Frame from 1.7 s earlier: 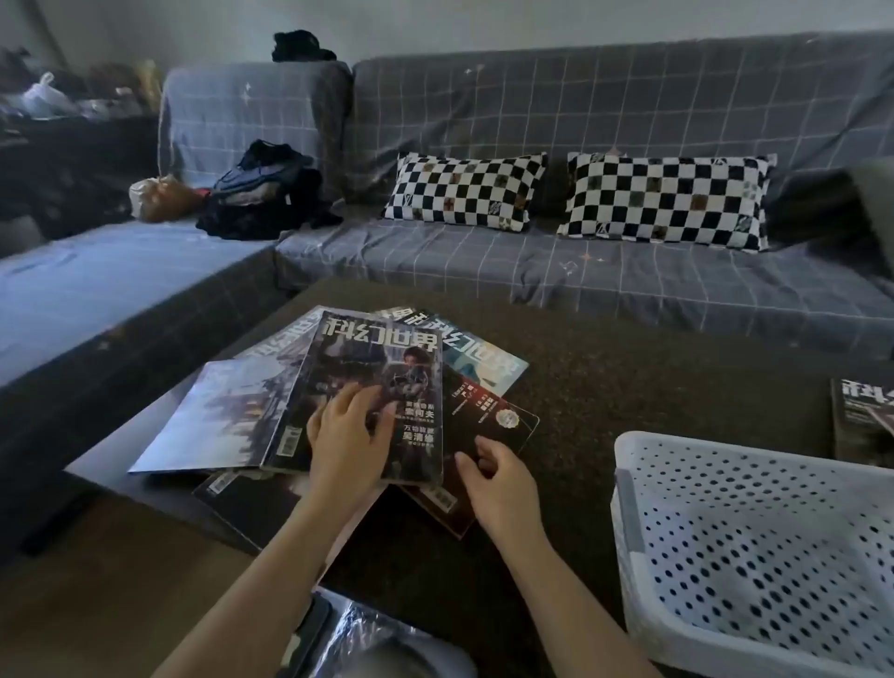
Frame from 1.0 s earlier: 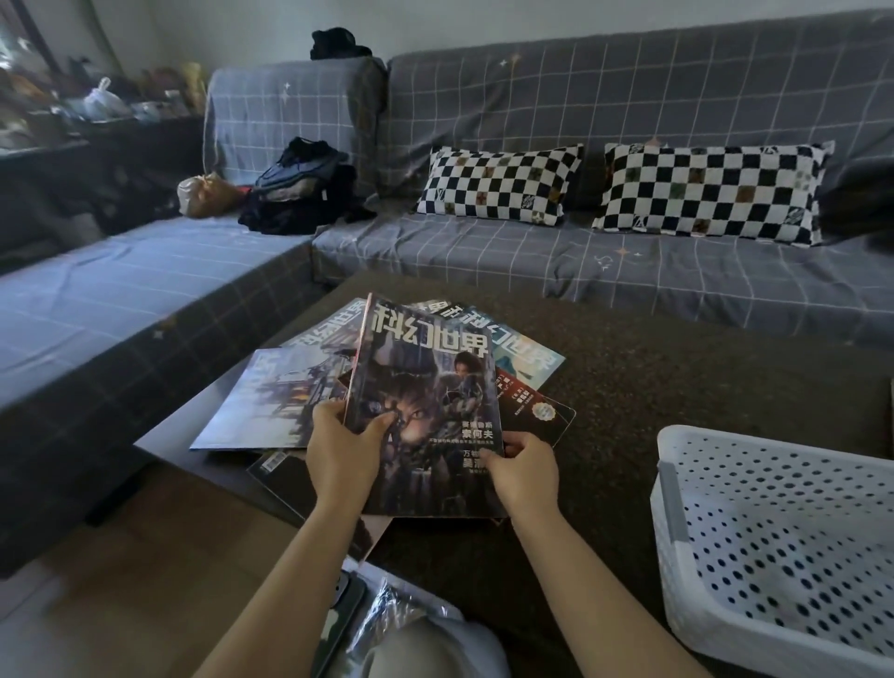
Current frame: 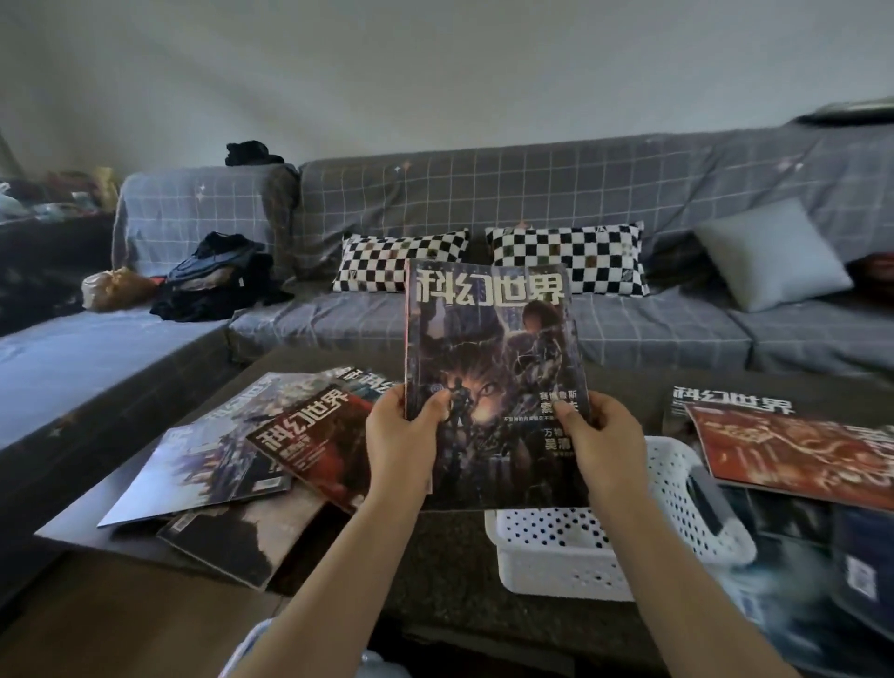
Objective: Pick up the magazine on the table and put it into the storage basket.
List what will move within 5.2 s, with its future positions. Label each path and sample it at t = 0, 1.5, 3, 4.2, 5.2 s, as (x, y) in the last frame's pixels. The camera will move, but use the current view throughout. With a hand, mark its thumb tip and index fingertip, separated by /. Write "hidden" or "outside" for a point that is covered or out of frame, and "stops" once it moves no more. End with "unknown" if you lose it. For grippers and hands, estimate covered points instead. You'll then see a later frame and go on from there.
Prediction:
dark purple magazine with creature and figures cover: (494, 382) (532, 438) (548, 434) (548, 434) hidden
dark red magazine with shadowy figure cover: (335, 445) (335, 445) (337, 440) (383, 367) (532, 429)
left hand: (441, 390)/(437, 394) (485, 443)/(464, 435) (324, 449)/(286, 439) (327, 352)/(309, 322) (480, 424)/(479, 411)
right hand: (560, 397)/(570, 391) (582, 460)/(601, 445) (371, 434)/(381, 415) (439, 344)/(444, 348) (577, 428)/(586, 411)

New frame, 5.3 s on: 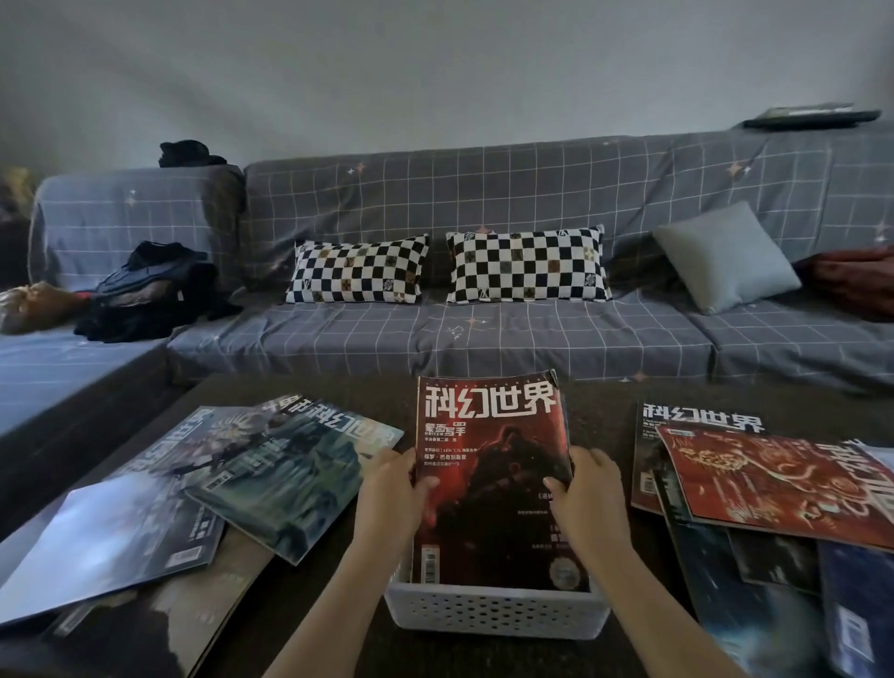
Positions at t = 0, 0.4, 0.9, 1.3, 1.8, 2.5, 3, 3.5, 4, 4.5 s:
teal magazine with mountain cover: (293, 471) (293, 471) (293, 471) (293, 471) (293, 471) (278, 471) (276, 466) (239, 427) (405, 409) (509, 423)
left hand: (438, 472)/(430, 454) (432, 460)/(422, 443) (430, 458)/(425, 452) (433, 458)/(420, 456) (355, 464)/(350, 441) (252, 499)/(214, 489) (262, 475)/(243, 469) (217, 441)/(190, 436) (327, 421)/(320, 411) (432, 465)/(437, 446)
right hand: (546, 472)/(562, 448) (551, 465)/(578, 454) (550, 465)/(563, 447) (546, 466)/(564, 453) (425, 453)/(432, 433) (299, 490)/(322, 488) (294, 488)/(317, 487) (313, 435)/(320, 422) (463, 398)/(471, 359) (565, 434)/(564, 390)

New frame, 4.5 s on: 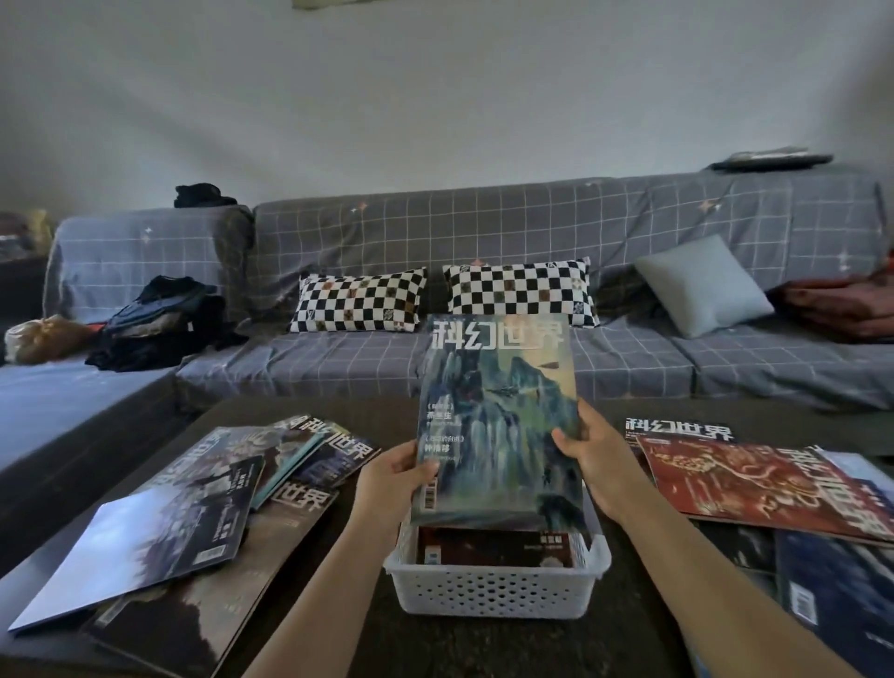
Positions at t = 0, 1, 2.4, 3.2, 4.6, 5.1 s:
teal magazine with mountain cover: (500, 422) (494, 482) (492, 483) (473, 492) stops
lavender magazine with futuristic tower cover: (151, 534) (151, 534) (151, 534) (151, 534) (259, 424) (399, 383)
left hand: (436, 463)/(439, 447) (429, 481)/(435, 467) (452, 485)/(439, 465) (245, 524)/(240, 509) (251, 479)/(221, 469) (350, 454)/(336, 413)
right hand: (548, 433)/(547, 397) (537, 486)/(551, 462) (534, 476)/(555, 462) (294, 499)/(301, 484) (308, 479)/(320, 459) (478, 440)/(483, 421)

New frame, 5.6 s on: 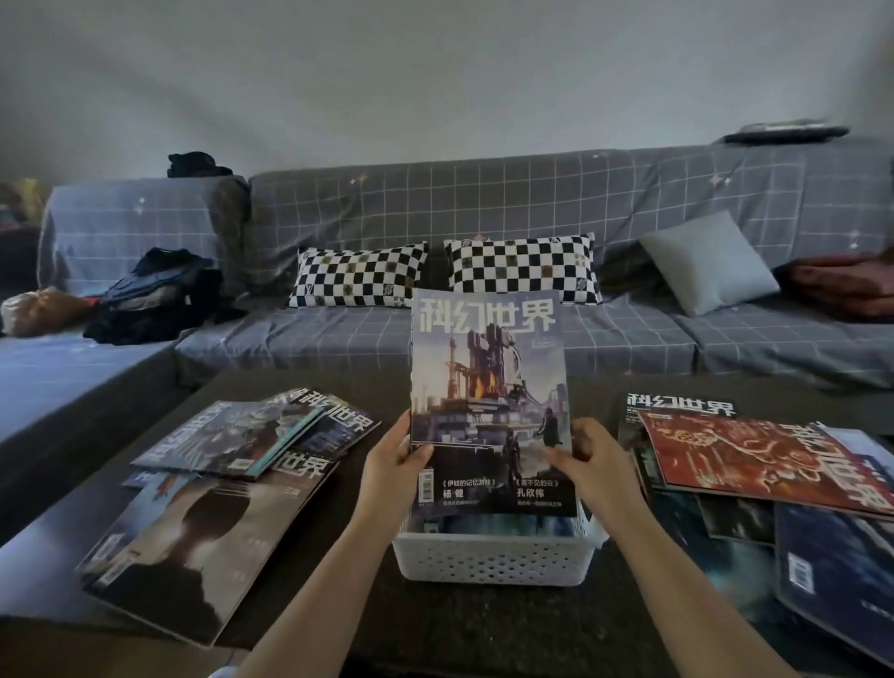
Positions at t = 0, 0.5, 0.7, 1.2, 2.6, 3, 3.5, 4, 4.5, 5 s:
lavender magazine with futuristic tower cover: (490, 401) (492, 452) (495, 456) (495, 458) (514, 423) (514, 423) (514, 423) (514, 423) (514, 423) hidden
magazine with white shell shapes and teal stripe: (230, 435) (230, 435) (230, 435) (230, 435) (233, 434) (237, 440) (254, 439) (303, 390) (456, 376) (500, 427)
left hand: (429, 446)/(424, 403) (436, 473)/(424, 437) (437, 472)/(421, 433) (441, 463)/(421, 433) (241, 456)/(225, 453) (240, 448)/(195, 449) (226, 462)/(204, 458) (250, 444)/(218, 419) (390, 435)/(372, 413) (441, 456)/(436, 436)
right hand: (539, 446)/(553, 431) (536, 479)/(559, 466) (542, 470)/(564, 450) (545, 470)/(560, 462) (288, 431)/(298, 418) (273, 433)/(309, 408) (294, 432)/(316, 423) (351, 415)/(350, 387) (498, 421)/(510, 381) (536, 468)/(551, 425)

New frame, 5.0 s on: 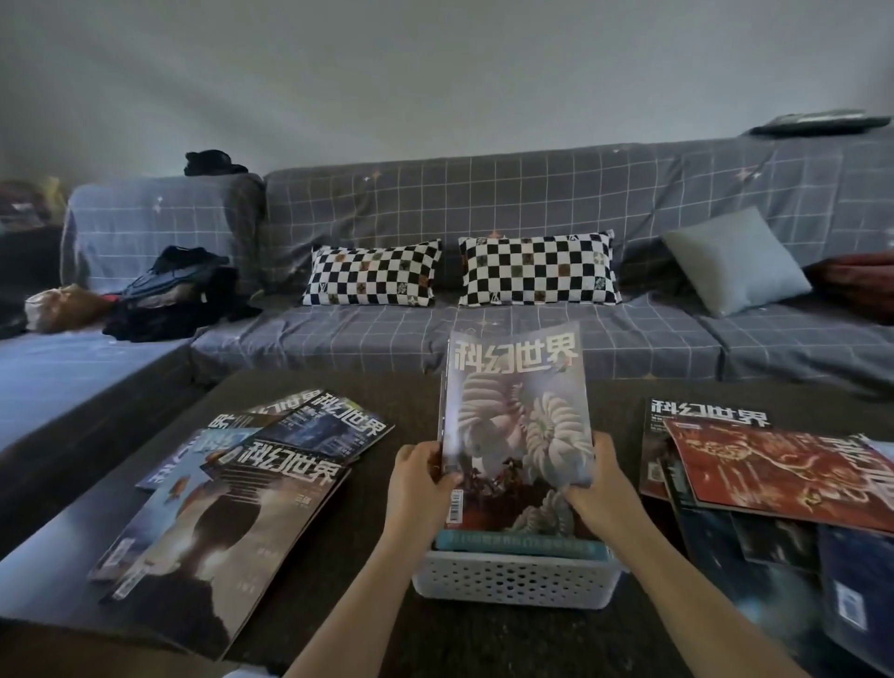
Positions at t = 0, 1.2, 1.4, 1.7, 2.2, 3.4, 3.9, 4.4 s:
magazine with white shell shapes and teal stripe: (518, 438) (511, 463) (512, 463) (528, 455) (528, 455) (528, 455) (528, 455) hidden
brown magazine with dark sphere cover: (228, 535) (228, 535) (228, 535) (228, 535) (228, 535) (252, 501) (432, 448) (516, 429)
left hand: (457, 468)/(452, 447) (460, 465)/(438, 447) (447, 458)/(424, 428) (391, 461)/(381, 435) (243, 507)/(246, 496) (179, 473)/(184, 471) (360, 415)/(363, 416) (453, 410)/(449, 410)
right hand: (558, 483)/(574, 437) (548, 462)/(588, 437) (549, 462)/(583, 436) (478, 451)/(490, 428) (289, 505)/(305, 482) (316, 489)/(344, 425) (506, 418)/(522, 381) (577, 407)/(588, 374)

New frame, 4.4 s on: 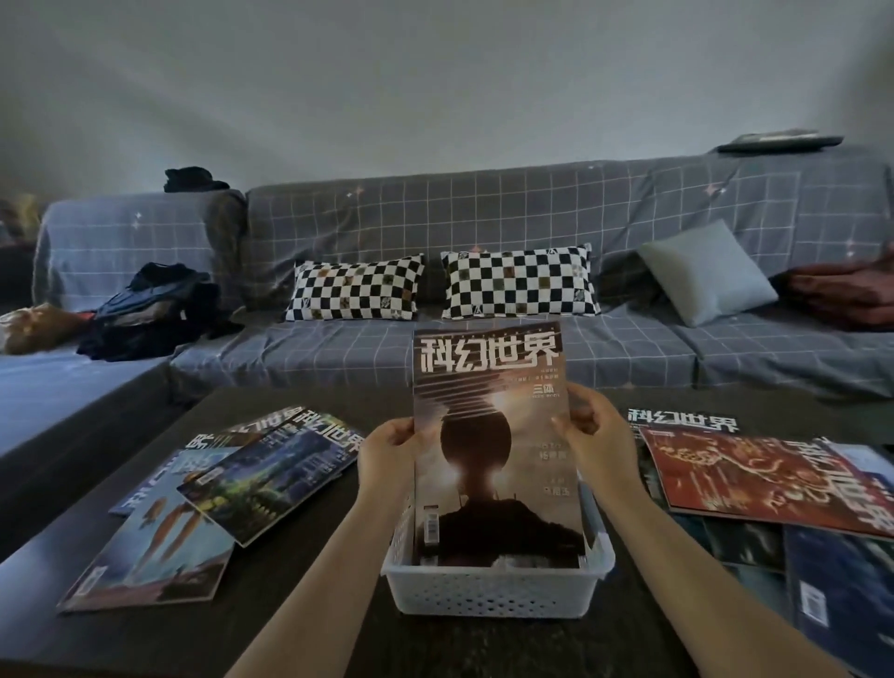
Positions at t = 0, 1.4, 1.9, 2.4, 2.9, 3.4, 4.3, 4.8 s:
brown magazine with dark sphere cover: (494, 440) (494, 476) (498, 462) stops
blue-green magazine with glowing forest cover: (272, 472) (272, 472) (272, 472) (272, 472) (261, 466) (262, 481) (373, 411) (498, 434)
left hand: (433, 423)/(428, 424) (438, 455)/(424, 440) (382, 447)/(386, 436) (279, 462)/(287, 454) (258, 460)/(244, 448) (256, 487)/(224, 490) (323, 422)/(320, 422) (434, 449)/(436, 449)
right hand: (552, 418)/(562, 385) (551, 459)/(558, 445) (464, 439)/(465, 418) (323, 436)/(327, 428) (298, 477)/(321, 471) (319, 482)/(325, 475) (447, 399)/(449, 387) (554, 431)/(554, 420)

